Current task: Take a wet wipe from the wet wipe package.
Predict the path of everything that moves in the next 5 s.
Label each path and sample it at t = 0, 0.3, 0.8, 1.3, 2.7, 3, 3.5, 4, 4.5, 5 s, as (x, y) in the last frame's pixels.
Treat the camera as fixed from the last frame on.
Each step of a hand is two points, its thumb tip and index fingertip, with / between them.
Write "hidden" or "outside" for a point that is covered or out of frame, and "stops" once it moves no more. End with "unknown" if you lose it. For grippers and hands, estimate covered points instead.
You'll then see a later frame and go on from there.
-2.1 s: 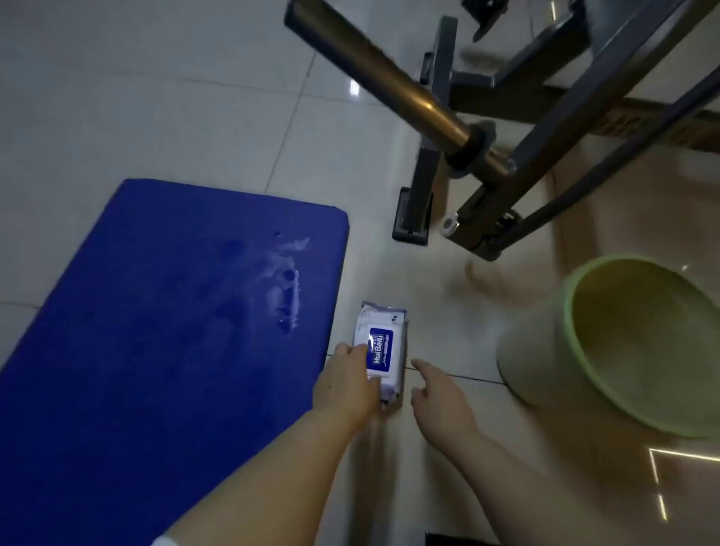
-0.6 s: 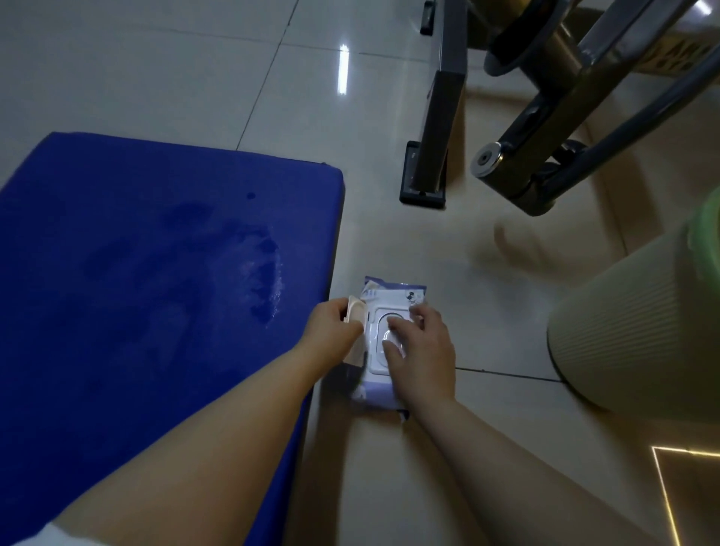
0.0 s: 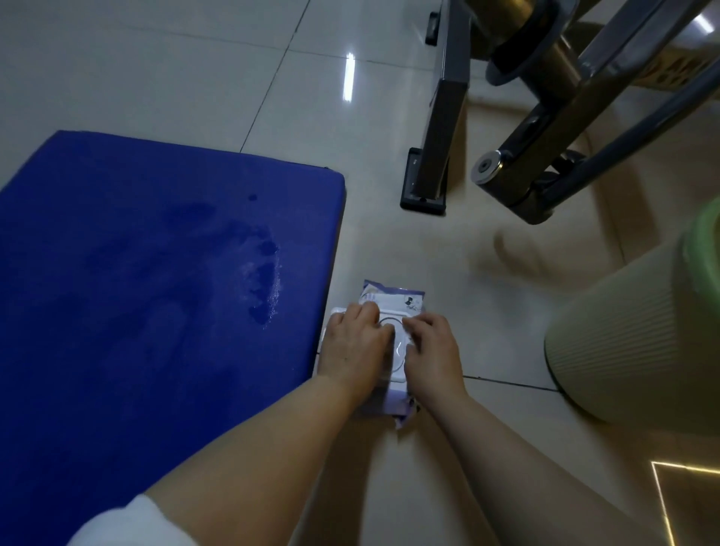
white wet wipe: hidden hidden hidden hidden (395, 341) (395, 337) (446, 269) (409, 287) (431, 281) (404, 269)
left hand: (384, 350)/(385, 337) (386, 321)/(386, 320) (378, 364)/(372, 361) (375, 353)/(376, 359) (382, 349)/(379, 352) (383, 350)/(383, 353) (396, 323)/(390, 323) (384, 324)/(325, 285) (408, 358)/(402, 332) (385, 323)/(384, 305)
right hand: (415, 344)/(406, 318) (404, 341)/(400, 318) (394, 340)/(391, 331) (407, 387)/(399, 367) (402, 325)/(408, 332) (402, 312)/(405, 320) (467, 254)/(448, 250) (421, 285)/(401, 283) (442, 259)/(430, 255) (422, 237)/(402, 234)

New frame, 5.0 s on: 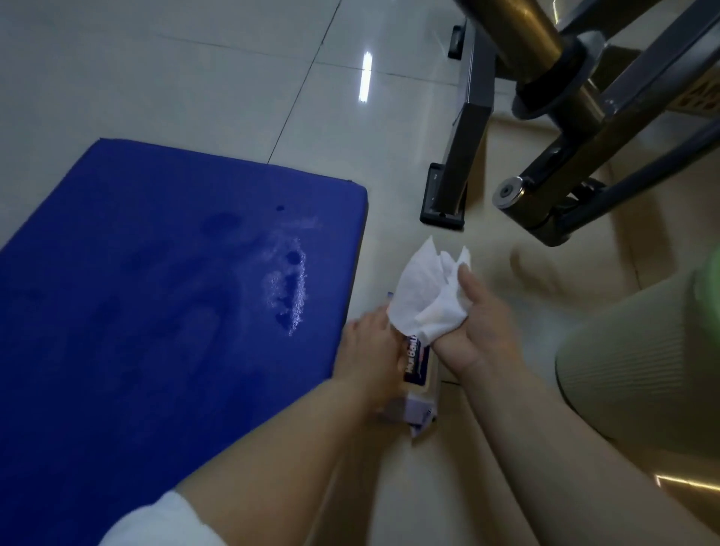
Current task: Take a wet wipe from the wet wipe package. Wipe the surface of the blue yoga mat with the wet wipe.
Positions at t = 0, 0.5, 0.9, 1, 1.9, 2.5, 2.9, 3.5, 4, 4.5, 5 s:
white and purple wet wipe package: (411, 362) outside hidden hidden hidden hidden hidden hidden hidden hidden hidden
white wet wipe: (429, 293) (91, 241) hidden hidden hidden hidden hidden hidden hidden hidden hidden
left hand: (406, 339)/(405, 321) outside/(61, 415) unknown
right hand: (448, 265)/(427, 259) (85, 204)/(88, 208) unknown

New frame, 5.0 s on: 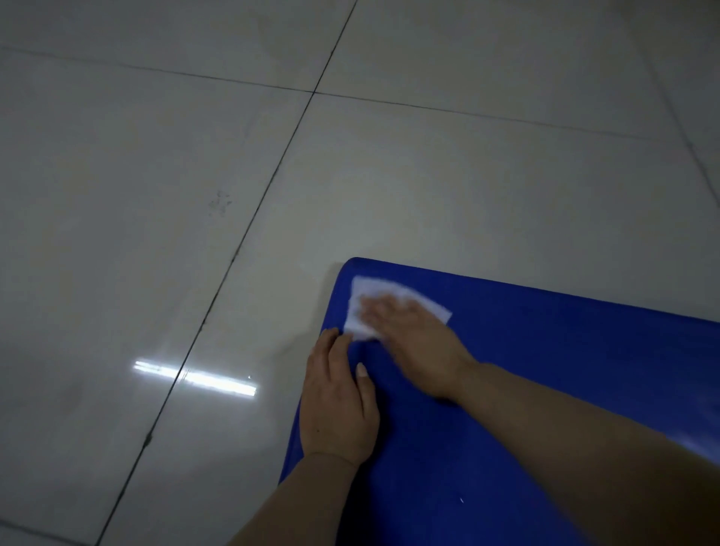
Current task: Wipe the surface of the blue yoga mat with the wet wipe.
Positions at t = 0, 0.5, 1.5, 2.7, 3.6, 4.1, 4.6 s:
white wet wipe: (391, 307) (469, 295) (444, 335) (390, 334) (410, 426) (455, 410) (457, 407)
left hand: (358, 364)/(347, 333) (358, 364)/(348, 337) (357, 370)/(355, 347) (324, 446)/(329, 405) (343, 447)/(347, 411) (344, 455)/(357, 425) (308, 456)/(331, 445)
right hand: (391, 331)/(365, 293) (445, 305)/(452, 257) (420, 353)/(429, 298) (361, 361)/(351, 314) (407, 487)/(380, 416) (444, 446)/(433, 385) (440, 412)/(434, 356)

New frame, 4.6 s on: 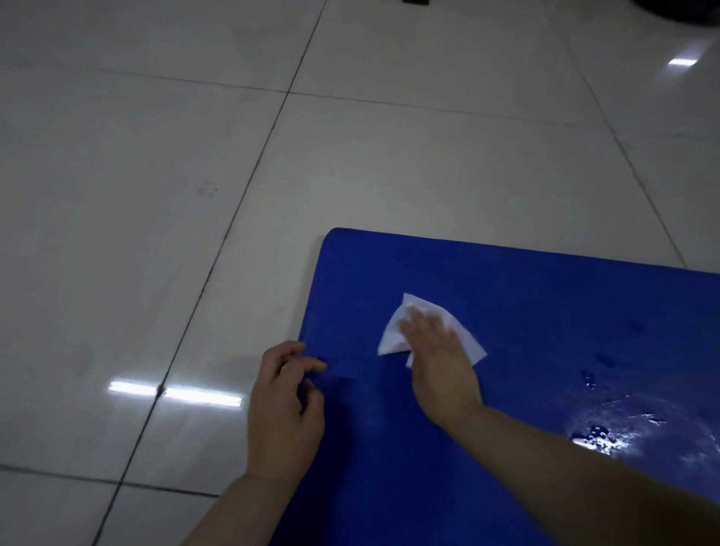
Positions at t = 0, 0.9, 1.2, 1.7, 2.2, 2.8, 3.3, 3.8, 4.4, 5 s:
white wet wipe: (429, 334) (346, 360) (387, 315) (439, 337) (408, 417) (476, 363) (435, 403) (332, 422) (356, 392) (406, 466)
left hand: (306, 381)/(326, 367) (308, 386)/(327, 371) (310, 393)/(329, 373) (316, 388)/(340, 370) (313, 395)/(338, 381) (306, 403)/(334, 391) (301, 418)/(330, 405) (297, 444)/(320, 429) (288, 452)/(313, 434) (331, 458)/(356, 443)
right hand: (415, 343)/(407, 294) (327, 409)/(290, 366) (394, 340)/(377, 294) (423, 390)/(421, 325) (423, 461)/(386, 404) (463, 388)/(466, 333) (424, 453)/(407, 392) (297, 471)/(274, 441) (344, 425)/(321, 374) (432, 520)/(374, 485)

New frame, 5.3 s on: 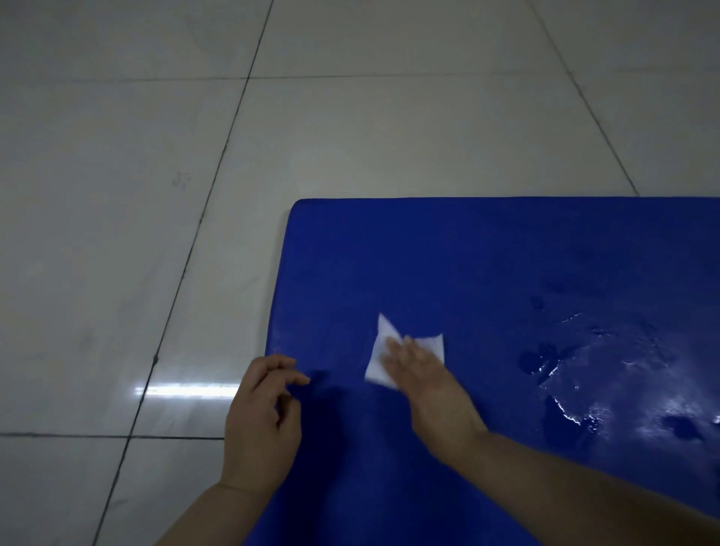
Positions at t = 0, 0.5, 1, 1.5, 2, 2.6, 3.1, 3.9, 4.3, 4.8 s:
white wet wipe: (402, 356) (405, 394) (438, 361) (444, 348) (315, 365) (306, 480) (398, 437) (433, 403) (425, 479) (478, 378)
left hand: (287, 392)/(310, 382) (296, 393)/(321, 381) (302, 382)/(325, 372) (283, 387)/(309, 374) (252, 387)/(275, 376) (272, 393)/(295, 379) (295, 400)/(322, 393) (300, 393)/(327, 383) (276, 415)/(304, 404) (265, 409)/(293, 399)
right hand: (415, 400)/(379, 347) (423, 463)/(374, 398) (461, 405)/(416, 358) (433, 410)/(408, 348) (280, 414)/(251, 385) outside/(256, 527) (408, 460)/(362, 428) (449, 456)/(401, 406) (448, 521)/(394, 462) (458, 417)/(447, 362)

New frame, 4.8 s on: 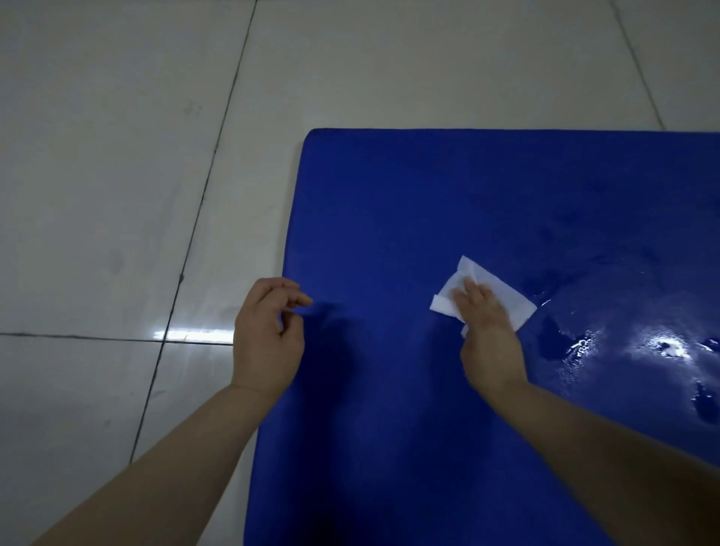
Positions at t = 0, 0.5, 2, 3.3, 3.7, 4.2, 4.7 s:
white wet wipe: (480, 298) (317, 369) (436, 313) (480, 316) (354, 440) (278, 435) (324, 390)
left hand: (284, 313)/(309, 304) (261, 317)/(286, 300) (321, 332)/(346, 324) (315, 342)/(343, 335) (305, 330)/(331, 321) (281, 336)/(305, 325) (301, 361)/(326, 350)
right hand: (460, 333)/(453, 283) (273, 419)/(262, 387) (457, 337)/(435, 300) (498, 350)/(482, 313) (368, 474)/(332, 436) (293, 434)/(280, 424) (331, 413)/(311, 391)

